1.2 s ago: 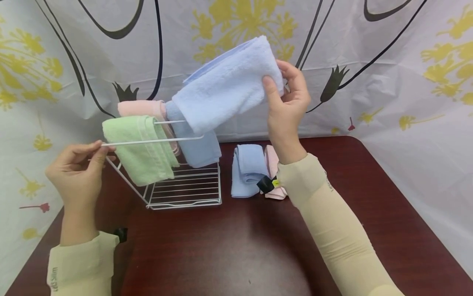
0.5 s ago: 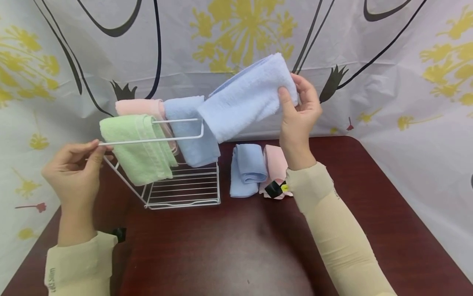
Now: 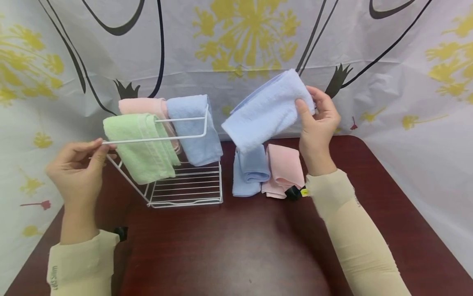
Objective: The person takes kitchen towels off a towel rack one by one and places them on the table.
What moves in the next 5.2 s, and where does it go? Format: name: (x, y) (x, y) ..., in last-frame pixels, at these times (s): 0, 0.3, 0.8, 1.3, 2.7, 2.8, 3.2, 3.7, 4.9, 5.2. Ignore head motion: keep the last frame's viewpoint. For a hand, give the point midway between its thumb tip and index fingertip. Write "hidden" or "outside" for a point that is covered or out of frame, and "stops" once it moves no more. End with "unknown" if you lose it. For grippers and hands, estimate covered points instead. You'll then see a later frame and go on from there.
light blue towel: (266, 110) (279, 122) (307, 134) (329, 144) (322, 170) stops
right hand: (306, 93) (316, 102) (339, 114) (358, 117) (325, 142) (325, 142) (324, 143) (327, 146) (323, 157) (323, 158)

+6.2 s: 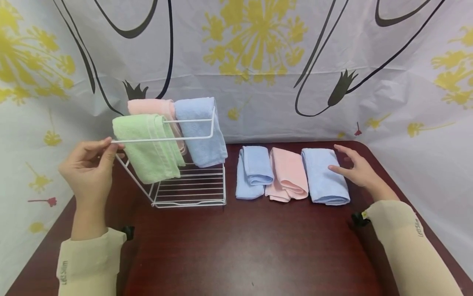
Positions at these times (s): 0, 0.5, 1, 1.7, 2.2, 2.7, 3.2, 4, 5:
light green towel: (149, 148) (149, 148) (149, 148) (149, 148) (149, 148) (149, 148) (149, 148) (149, 148) (162, 149)
right hand: (336, 156) (324, 153) (298, 154) (263, 148) (238, 128) (197, 108) (164, 116) (152, 124) (167, 125)

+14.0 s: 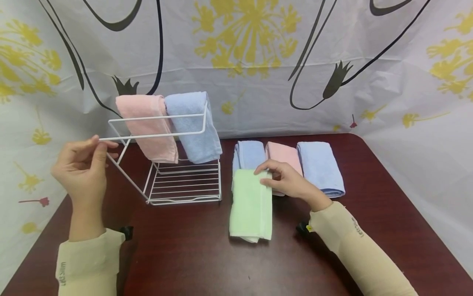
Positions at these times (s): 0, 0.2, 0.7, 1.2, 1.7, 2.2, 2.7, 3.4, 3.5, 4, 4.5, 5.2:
right hand: (262, 178) (261, 182) (261, 182) (261, 183) (262, 182) (263, 175) (259, 171) (246, 160) (245, 157) (242, 137) (234, 124) (218, 111)

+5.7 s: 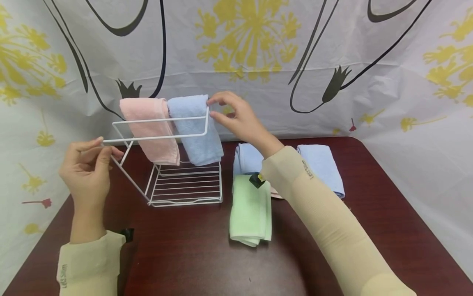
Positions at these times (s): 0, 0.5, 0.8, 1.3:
right hand: (213, 108) (208, 102) (205, 98) (200, 101)

